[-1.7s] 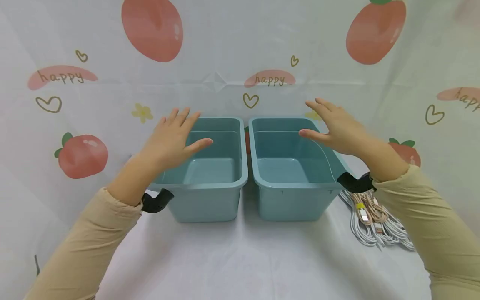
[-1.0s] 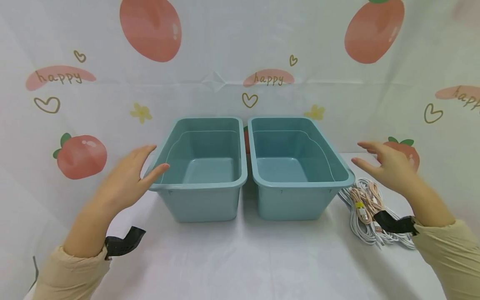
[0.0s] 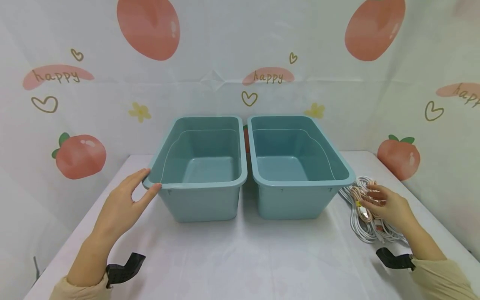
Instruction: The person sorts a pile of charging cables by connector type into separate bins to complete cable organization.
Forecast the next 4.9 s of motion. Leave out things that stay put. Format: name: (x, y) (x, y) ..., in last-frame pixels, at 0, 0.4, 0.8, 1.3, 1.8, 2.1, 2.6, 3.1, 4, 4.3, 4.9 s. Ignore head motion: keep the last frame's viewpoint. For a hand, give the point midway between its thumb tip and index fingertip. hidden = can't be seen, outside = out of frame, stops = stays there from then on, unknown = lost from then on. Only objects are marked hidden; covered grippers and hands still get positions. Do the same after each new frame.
coiled pink cable with yellow tie: (361, 207) (362, 206) (360, 202) (364, 193) (374, 166) (373, 157) (361, 136) (322, 121) (251, 112) (235, 113) (216, 115)
right hand: (363, 196) (357, 200) (359, 202) (364, 191) (376, 163) (376, 153) (361, 131) (320, 117) (248, 109) (229, 108) (210, 110)

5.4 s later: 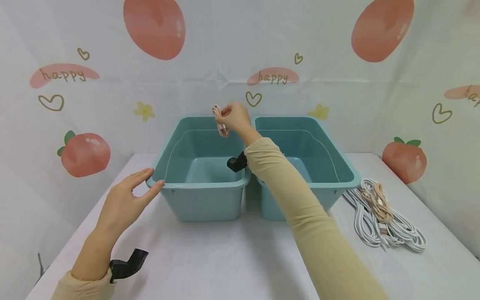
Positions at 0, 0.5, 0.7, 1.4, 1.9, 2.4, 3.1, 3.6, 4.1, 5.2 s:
coiled pink cable with yellow tie: (221, 121) (226, 129) (230, 128) (235, 165) stops
right hand: (215, 116) (222, 124) (225, 124) (221, 117) (228, 111) (252, 118) (303, 132) (342, 144) (371, 165) (385, 198)

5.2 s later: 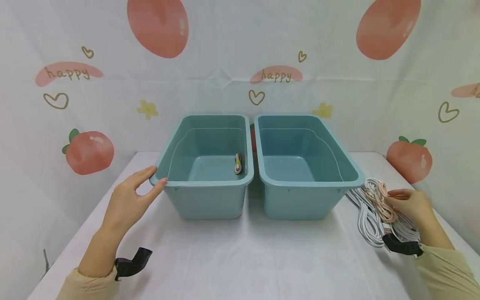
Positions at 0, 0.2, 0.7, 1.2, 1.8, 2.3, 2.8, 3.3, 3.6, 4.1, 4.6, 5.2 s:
small coiled pink cable: (383, 193) (384, 194) (387, 191) (385, 181) (377, 164) (366, 150) (347, 141) (322, 130) (306, 126) (280, 122) (257, 119) (234, 116)
right hand: (389, 197) (390, 198) (392, 194) (388, 182) (380, 165) (368, 150) (349, 140) (326, 130) (308, 125) (281, 122) (257, 119) (235, 114)

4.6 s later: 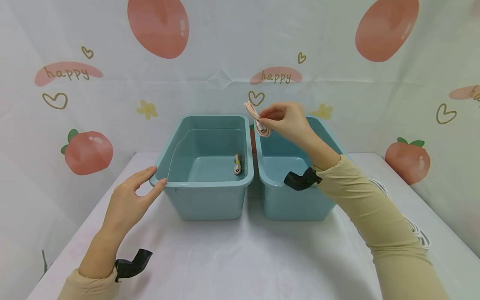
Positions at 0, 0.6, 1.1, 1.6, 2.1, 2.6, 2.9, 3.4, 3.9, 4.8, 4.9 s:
small coiled pink cable: (257, 120) (235, 116) (225, 118) (219, 121) (215, 127) (217, 130) (221, 131) (227, 161) stops
right hand: (257, 119) (235, 114) (223, 116) (216, 120) (214, 124) (215, 126) (218, 127) (213, 126) (226, 118) (286, 133) (293, 134)

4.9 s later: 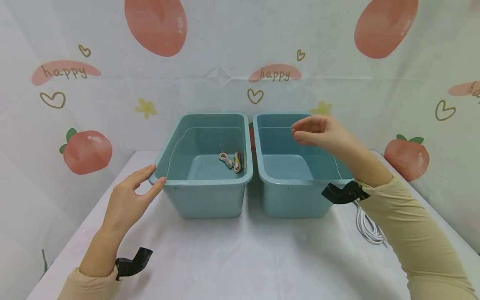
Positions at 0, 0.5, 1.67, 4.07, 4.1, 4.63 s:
twisted pink cable bundle: (379, 203) (379, 203) (379, 203) (378, 174) (378, 173) (376, 159)
right hand: (292, 132) (343, 147) (383, 194) unknown

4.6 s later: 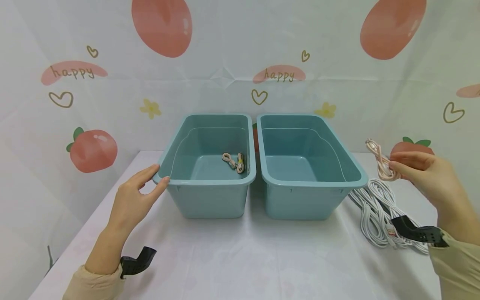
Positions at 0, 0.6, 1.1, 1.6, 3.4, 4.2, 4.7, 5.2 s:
twisted pink cable bundle: (381, 160) (371, 146) (353, 136) (332, 129) (237, 125) (217, 126) (211, 128) (210, 128)
right hand: (389, 162) (377, 147) (361, 137) (340, 129) (239, 120) (218, 122) (211, 124) (209, 125)

